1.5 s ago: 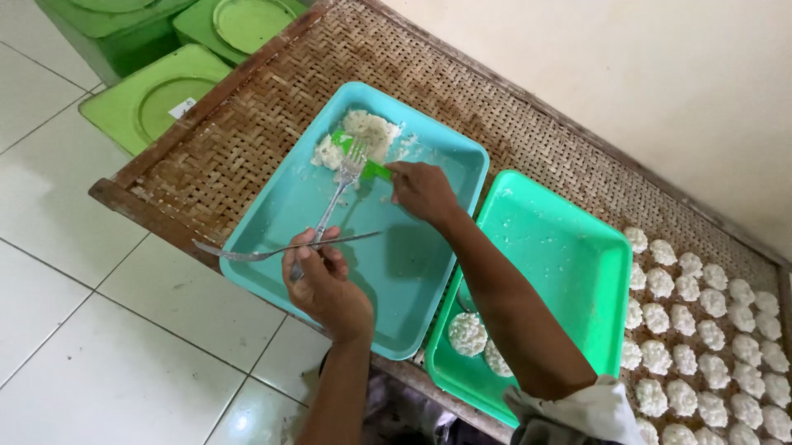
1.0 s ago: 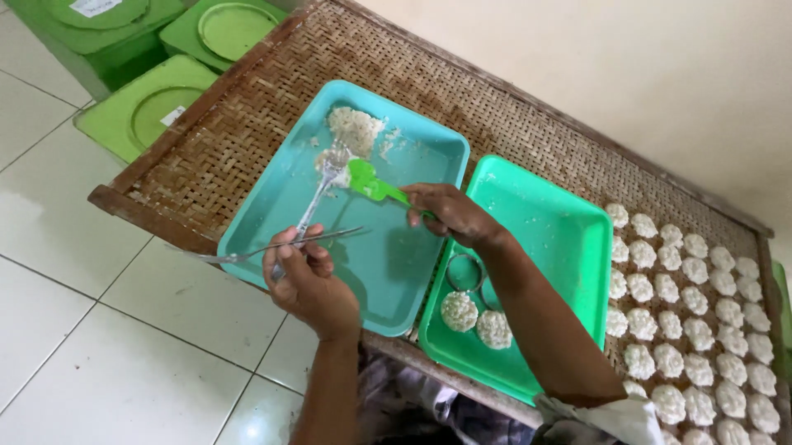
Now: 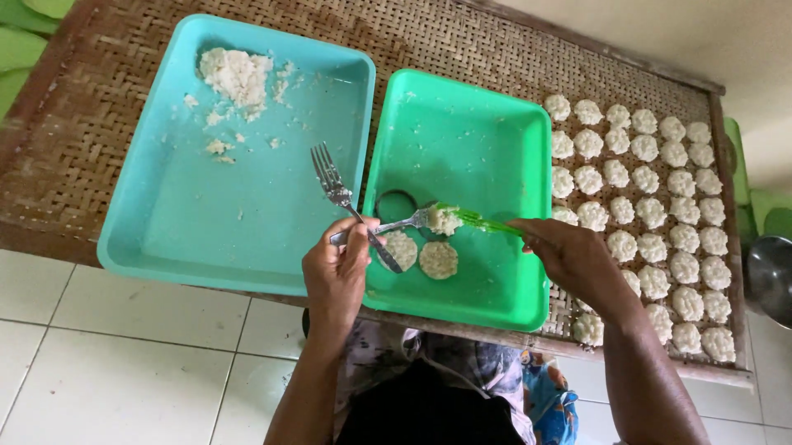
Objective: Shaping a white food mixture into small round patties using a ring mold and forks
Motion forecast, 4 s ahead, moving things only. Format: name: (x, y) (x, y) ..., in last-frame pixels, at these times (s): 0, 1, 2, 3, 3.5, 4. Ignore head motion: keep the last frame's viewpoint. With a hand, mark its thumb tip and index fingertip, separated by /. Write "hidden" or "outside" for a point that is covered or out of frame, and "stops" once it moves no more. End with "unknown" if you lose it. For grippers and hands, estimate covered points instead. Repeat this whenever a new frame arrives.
green plastic scoop: (480, 222) (491, 203) (268, 103) (397, 166) (453, 213) (415, 169)
ornate metal fork: (386, 227) (382, 229) (158, 217) (200, 224) (368, 226) (314, 231)
plain metal fork: (354, 211) (345, 217) (117, 254) (148, 256) (335, 217) (262, 241)
portion of white food mixture: hidden hidden hidden (348, 154) (406, 205) (393, 216)
left hand: (360, 230)/(371, 225) (352, 235)/(370, 228) (138, 254)/(151, 236) (157, 257)/(179, 242) (343, 231)/(357, 225) (277, 250)/(295, 236)
right hand: (533, 243)/(512, 225) (533, 233)/(519, 214) (300, 103)/(285, 94) (441, 175)/(421, 158) (494, 228)/(478, 220) (457, 190)/(444, 167)

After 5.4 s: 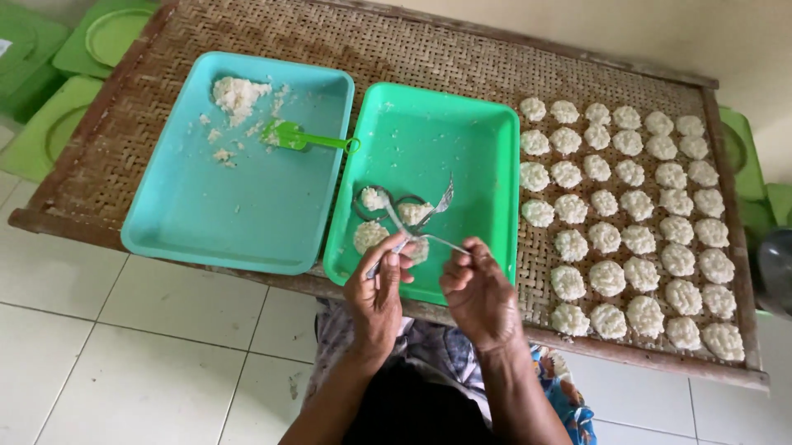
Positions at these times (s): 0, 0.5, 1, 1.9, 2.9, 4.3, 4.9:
ornate metal fork: (411, 232) (365, 224) (360, 224) (363, 221) (374, 214) (372, 214) (361, 211)
plain metal fork: (421, 235) (490, 218) (470, 224) (447, 227) (474, 215) (456, 216) (448, 212)
left hand: (391, 255)/(405, 236) (345, 234)/(361, 225) (343, 234)/(358, 226) (345, 230)/(360, 224) (357, 221)/(370, 215) (353, 221)/(366, 214) (342, 216)/(357, 211)
right hand: (485, 251)/(470, 241) (524, 244)/(509, 223) (498, 243)/(483, 229) (471, 245)/(456, 232) (500, 231)/(484, 219) (477, 235)/(462, 221) (467, 228)/(451, 216)

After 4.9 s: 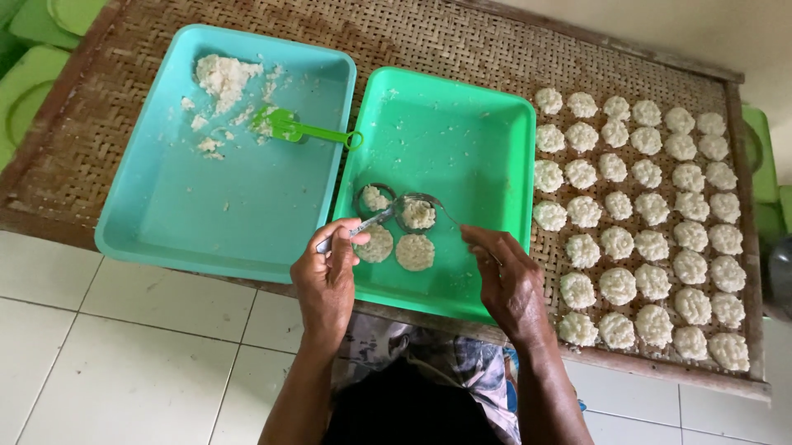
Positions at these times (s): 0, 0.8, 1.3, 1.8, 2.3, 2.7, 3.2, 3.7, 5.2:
ornate metal fork: (363, 226) (363, 227) (360, 228) (360, 230) (359, 231) (365, 230) (365, 232) (377, 236) (345, 233)
plain metal fork: (458, 226) (463, 221) (460, 224) (464, 221) (455, 219) (461, 223) (483, 230) (480, 225) (446, 226)
left hand: (342, 233)/(358, 225) (344, 235)/(360, 228) (342, 235)/(358, 226) (344, 235)/(358, 227) (341, 236)/(357, 228) (349, 237)/(365, 227) (351, 238)/(366, 228) (362, 242)/(377, 234) (328, 239)/(343, 232)
right hand: (478, 244)/(461, 230) (483, 244)/(468, 229) (482, 247)/(468, 236) (486, 239)/(469, 228) (475, 237)/(458, 228) (483, 239)/(466, 233) (507, 240)/(491, 232) (509, 239)/(490, 229) (474, 233)/(454, 229)

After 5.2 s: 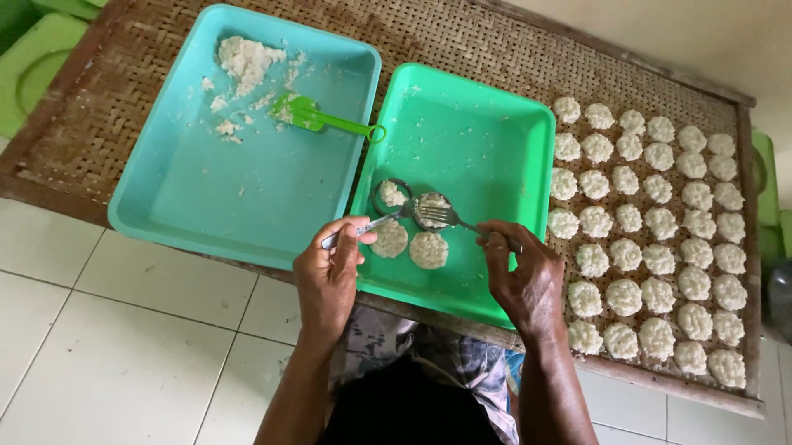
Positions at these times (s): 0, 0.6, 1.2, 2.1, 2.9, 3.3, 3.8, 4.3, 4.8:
ornate metal fork: (369, 225) (371, 223) (379, 223) (393, 234) (378, 228) stops
plain metal fork: (470, 226) (474, 214) (502, 214) (504, 226) (490, 226) (489, 218) (493, 209) (494, 208) (480, 214)
left hand: (351, 229)/(366, 223) (354, 228)/(371, 221) (363, 228)/(378, 221) (379, 236)/(394, 231) (359, 229)/(374, 224) (362, 230)/(377, 225) (364, 220)/(380, 214) stops
right hand: (498, 235)/(477, 230) (492, 215)/(477, 213) (531, 218)/(510, 215) (536, 239)/(515, 231) (521, 238)/(500, 231) (520, 226)/(500, 220) (527, 222)/(505, 212) (520, 222)/(502, 211) (504, 225)/(486, 215)

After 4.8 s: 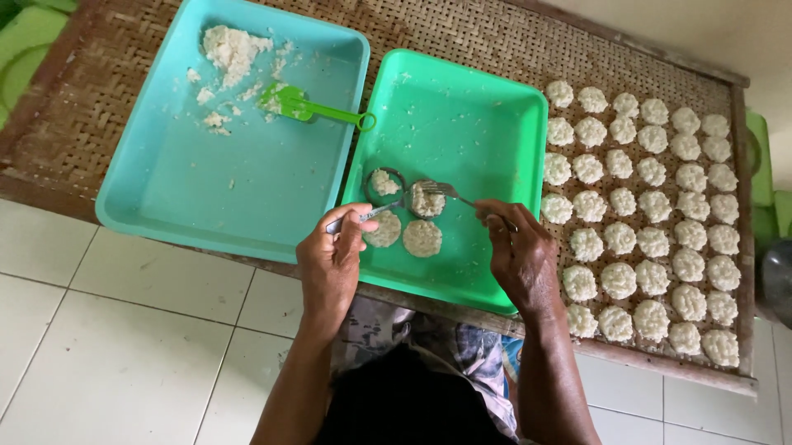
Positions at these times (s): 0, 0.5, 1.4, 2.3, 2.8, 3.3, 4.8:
ornate metal fork: (369, 214) (373, 217) (350, 214) (360, 216) (365, 207) (370, 209) (380, 229)
plain metal fork: (470, 203) (483, 211) (460, 213) (470, 201) (475, 190) (480, 195) (468, 223)
left hand: (353, 216)/(369, 209) (357, 220)/(373, 212) (331, 223)/(346, 213) (342, 221)/(358, 212) (350, 210)/(366, 201) (358, 211)/(372, 204) (364, 231)/(380, 223)
right hand: (494, 214)/(476, 204) (510, 221)/(492, 213) (490, 221)/(470, 216) (498, 205)/(479, 200) (504, 199)/(483, 191) (505, 203)/(487, 195) (494, 232)/(474, 225)

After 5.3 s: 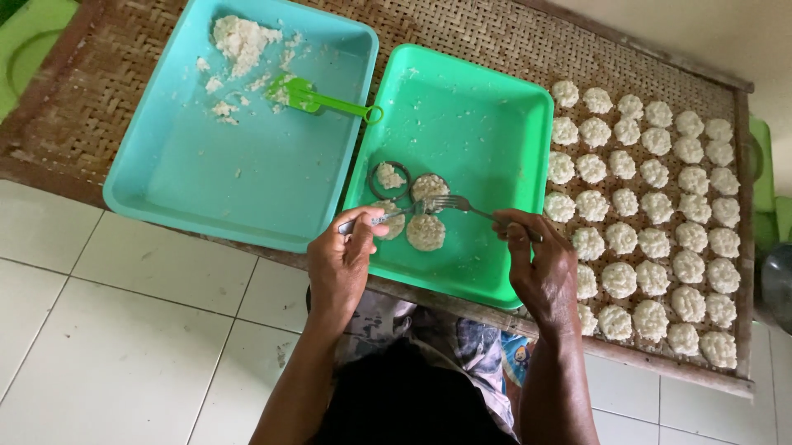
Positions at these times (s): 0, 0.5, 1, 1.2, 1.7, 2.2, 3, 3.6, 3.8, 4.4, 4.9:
ornate metal fork: (381, 219) (383, 218) (324, 205) (322, 205) (336, 189) (338, 184) (344, 198) (334, 201) (348, 203) (339, 199) (334, 200)
plain metal fork: (485, 214) (489, 213) (482, 208) (465, 190) (438, 176) (440, 175) (439, 188) (444, 183) (438, 187) (432, 172) (428, 172)
left hand: (366, 217)/(382, 210) (368, 220)/(384, 213) (298, 216)/(314, 206) (300, 216)/(316, 205) (319, 195)/(333, 186) (325, 190)/(341, 181) (326, 206)/(342, 198) (316, 206)/(333, 198) (330, 206)/(348, 198) (322, 205)/(338, 195) (316, 204)/(333, 194)
right hand: (517, 225)/(496, 217) (517, 224)/(498, 215) (519, 220)/(499, 211) (498, 200)/(479, 191) (462, 183)/(443, 176) (468, 185)/(448, 178) (464, 196)/(443, 188) (472, 189)/(449, 183) (462, 190)/(443, 188) (450, 174)/(434, 173) (448, 172)/(432, 172)

